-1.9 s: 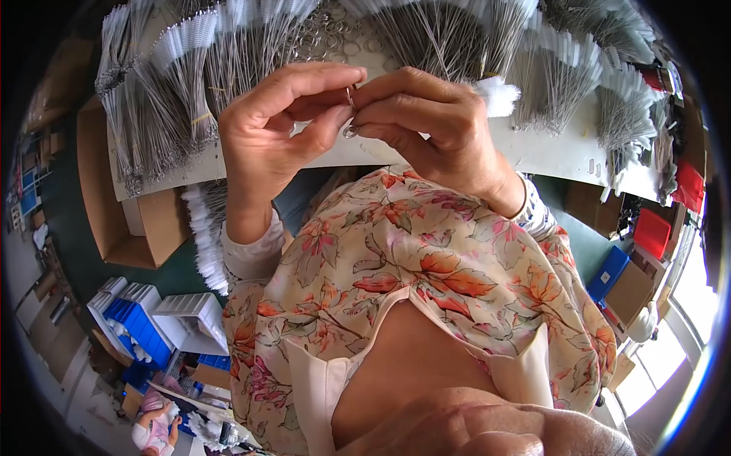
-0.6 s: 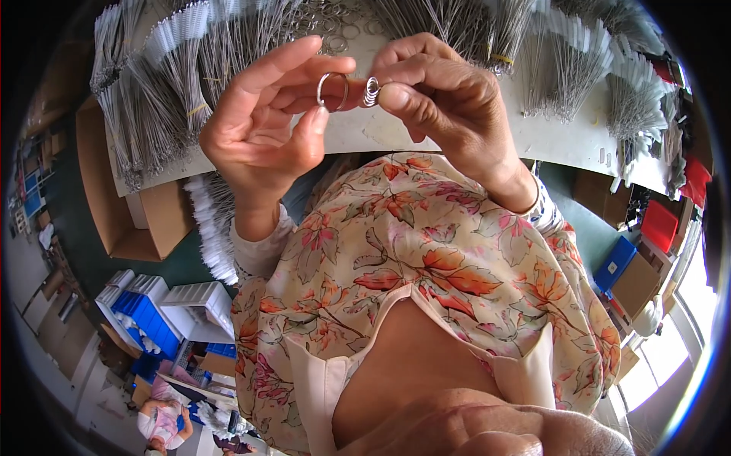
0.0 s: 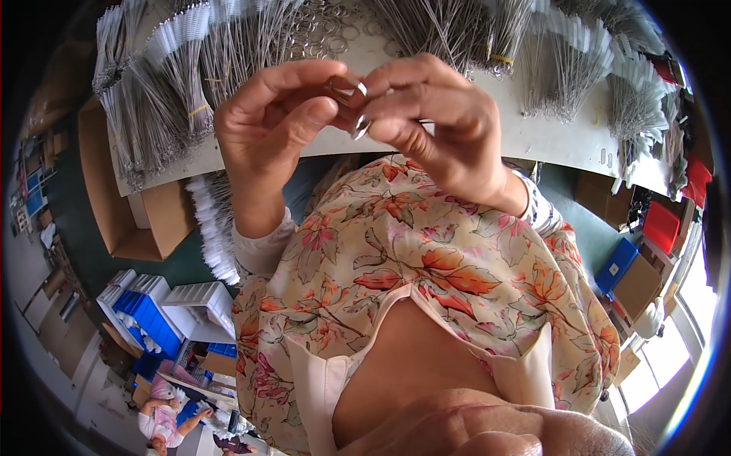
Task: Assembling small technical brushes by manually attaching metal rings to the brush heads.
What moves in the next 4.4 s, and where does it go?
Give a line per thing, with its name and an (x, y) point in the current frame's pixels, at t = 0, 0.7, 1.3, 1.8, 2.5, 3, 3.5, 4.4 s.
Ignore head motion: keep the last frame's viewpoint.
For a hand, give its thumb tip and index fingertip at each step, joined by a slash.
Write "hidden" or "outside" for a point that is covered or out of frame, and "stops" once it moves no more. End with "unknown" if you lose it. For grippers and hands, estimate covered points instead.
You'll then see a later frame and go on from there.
metal split ring: (347, 88) (350, 113) (342, 99) (341, 90) (340, 108) (340, 119) stops
bunch of thin white-tipped wire brushes: (411, 122) (511, 108) (372, 93) (352, 98) (415, 115) stops
bunch of assorted white-bristled wire brushes: hidden hidden hidden hidden hidden (464, 24) (526, 60) hidden
left hand: (322, 99)/(326, 58) (338, 122)/(351, 84) (338, 108)/(332, 69) (337, 90)/(346, 52) (257, 34)/(248, 40) (145, 112)/(140, 120) (138, 108)/(139, 114) (211, 21)/(239, 5)
right hand: (373, 124)/(362, 121) (370, 127)/(363, 117) (380, 108)/(372, 95) (369, 99)/(363, 94) outside outside (534, 25)/(535, 25) unknown

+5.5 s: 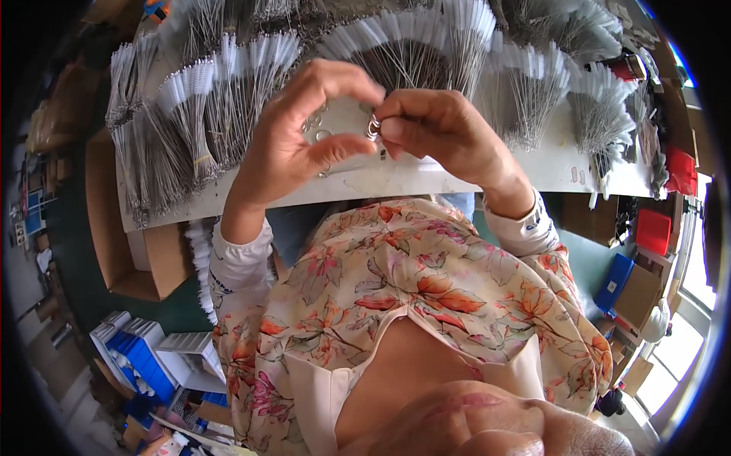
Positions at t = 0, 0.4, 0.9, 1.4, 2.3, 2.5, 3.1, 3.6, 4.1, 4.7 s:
metal split ring: (323, 169) (320, 165) (315, 159) (332, 151) (339, 131) (296, 123) (323, 116) (330, 129) (330, 125) (342, 121)
bunch of thin white-tipped wire brushes: (394, 166) (394, 166) (427, 160) (349, 159) (358, 147) (323, 169) (347, 138) (358, 153) (362, 152) (366, 150)
bunch of assorted white-bristled wire brushes: (377, 128) (483, 171) (340, 179) (360, 170) (345, 132) (345, 155) (329, 114) (334, 129) (331, 127) (341, 129)
left hand: (378, 149)/(375, 96) (353, 156)/(347, 136) (314, 153)/(314, 155) (318, 151)/(334, 133) (328, 133)/(334, 101) (270, 140)/(286, 85) (315, 124)/(301, 84) (310, 134)/(319, 97) (325, 130)/(323, 96) (326, 127)/(330, 90)
right hand: (384, 126)/(376, 135) (472, 174)/(474, 169) (349, 181)/(350, 174) (359, 164)/(357, 173) (356, 129)/(350, 130) (355, 153)/(352, 149) (353, 103)/(343, 108) (353, 122)/(343, 123) (347, 117)/(342, 122) (360, 124)/(354, 128)

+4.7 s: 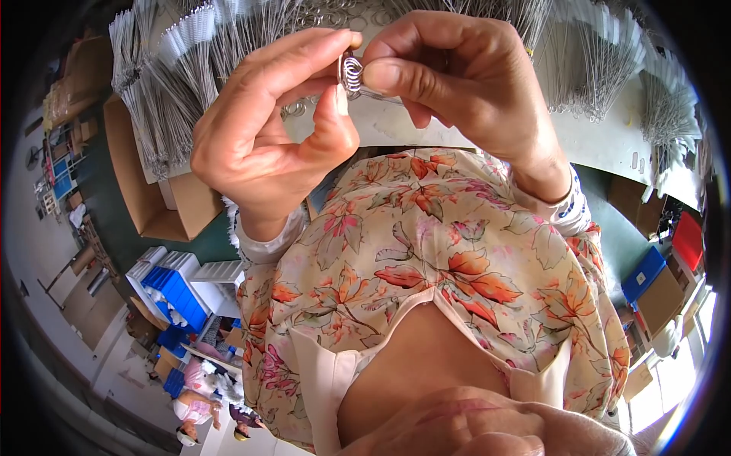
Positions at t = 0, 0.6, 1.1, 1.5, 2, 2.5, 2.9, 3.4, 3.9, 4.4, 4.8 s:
metal split ring: (343, 72) (344, 59) (321, 69) (284, 75) (197, 157) hidden hidden hidden hidden hidden hidden
bunch of thin white-tipped wire brushes: (391, 100) (394, 91) (362, 96) (318, 96) (239, 148) (276, 148) (301, 170) hidden hidden hidden hidden
bunch of assorted white-bristled wire brushes: (355, 74) (355, 65) (354, 66) (318, 71) (241, 145) (276, 148) (301, 170) hidden hidden hidden hidden
left hand: (326, 78)/(325, 29) (326, 64)/(328, 11) (297, 51)/(308, 28) (258, 74)/(277, 49) (168, 167)/(187, 145) (292, 172)/(290, 169) (318, 194)/(315, 194) (149, 31)/(166, 13) outside/(178, 3) unknown
right hand: (372, 73)/(368, 76) (379, 52)/(368, 56) (365, 67)/(355, 63) (317, 79)/(308, 75) (233, 162)/(223, 148) (347, 104)/(348, 103) (365, 97)/(363, 97) outside unknown

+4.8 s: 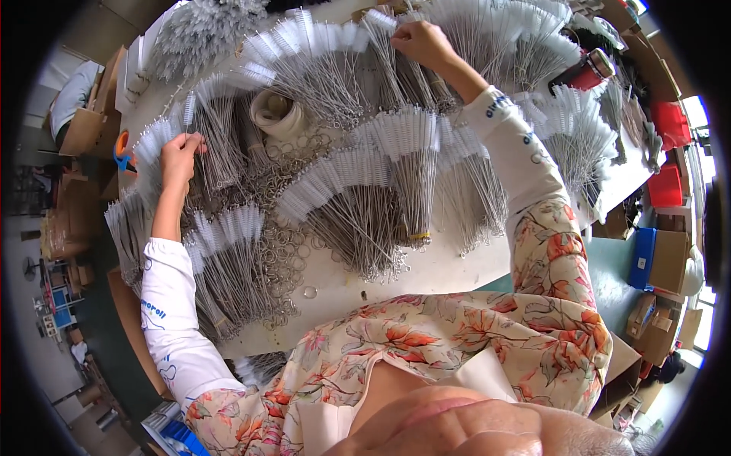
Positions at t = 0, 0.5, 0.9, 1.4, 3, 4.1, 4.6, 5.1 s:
metal split ring: hidden hidden hidden hidden (312, 276) (310, 290) (304, 282) (309, 307)
bunch of thin white-tipped wire brushes: (409, 51) (474, 51) (515, 56) (338, 177) (364, 276) (316, 306) (306, 300) (366, 289)
left hand: (198, 134)/(202, 142) (133, 176)/(139, 168) (162, 239)/(180, 232) (347, 221)/(341, 195) (299, 295)/(309, 291) (299, 317)/(289, 305) (291, 308)/(283, 292) (246, 240)/(240, 242)
right hand: (392, 41)/(395, 39) outside (501, 35)/(511, 39) (324, 207)/(313, 198) (360, 293)/(357, 289) (312, 321)/(311, 319) (305, 313)/(304, 306) (326, 276)/(323, 274)

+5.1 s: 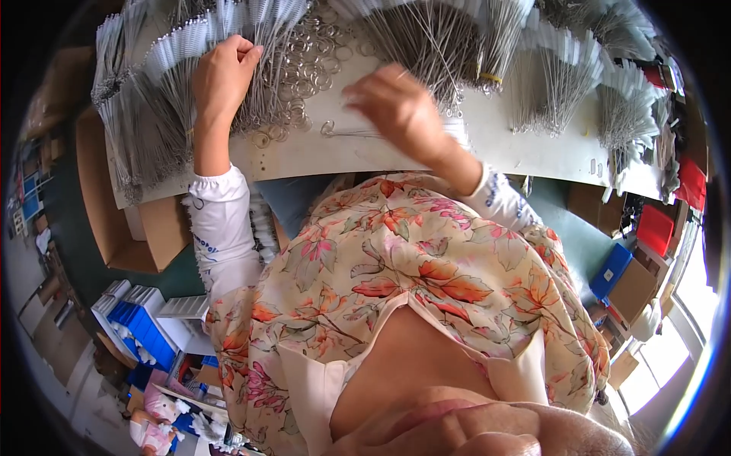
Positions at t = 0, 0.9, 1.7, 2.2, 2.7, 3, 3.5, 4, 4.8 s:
metal split ring: (328, 129) (328, 129) (328, 129) (328, 129) hidden hidden hidden (323, 124) (345, 111)
bunch of thin white-tipped wire brushes: (383, 133) (383, 133) (383, 133) (383, 133) (383, 133) (383, 133) (383, 133) (383, 133) (360, 119)
bunch of assorted white-bristled wire brushes: hidden (536, 60) (613, 89) (609, 44) (341, 57) (462, 73) (396, 112) (511, 164) (374, 136)
left hand: (259, 46)/(249, 51) (132, 128)/(134, 136) (115, 136)/(117, 137) (210, 19)/(239, 10) (387, 15)/(380, 11) (427, 89)/(441, 48) (391, 132)/(387, 95) (324, 125)/(315, 123) (328, 116)/(350, 87)
right hand: (361, 102)/(359, 96) (539, 40)/(541, 42) (613, 80)/(616, 79) unknown

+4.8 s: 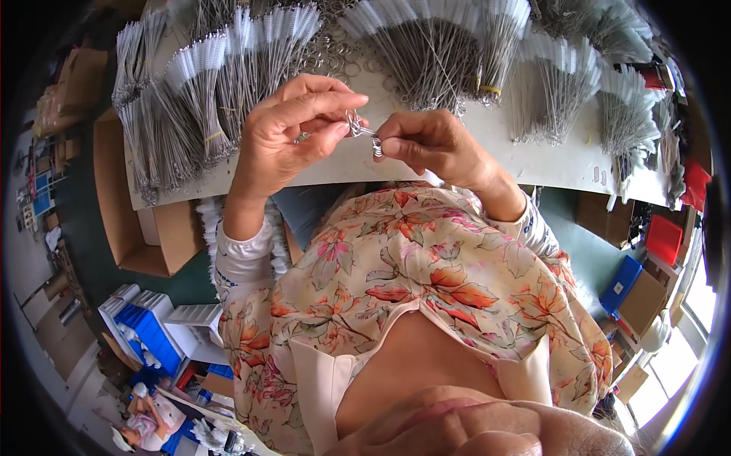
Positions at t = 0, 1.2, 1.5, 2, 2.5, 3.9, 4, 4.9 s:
metal split ring: (352, 122) (344, 103) (342, 101) (321, 117) hidden hidden hidden hidden
bunch of thin white-tipped wire brushes: (368, 131) (374, 142) (370, 143) (332, 133) hidden hidden hidden hidden
bunch of assorted white-bristled wire brushes: (380, 147) (362, 97) (360, 97) (330, 123) hidden hidden hidden hidden
left hand: (337, 128)/(357, 101) (338, 94)/(344, 80) (333, 96)/(342, 89) (290, 87)/(313, 87) (232, 200)/(237, 202) (180, 30)/(178, 37) (182, 36)/(184, 39) outside
right hand: (384, 144)/(377, 154) (371, 107)/(366, 102) (371, 104)/(363, 99) (342, 127)/(342, 115) (360, 142)/(355, 137) outside outside outside

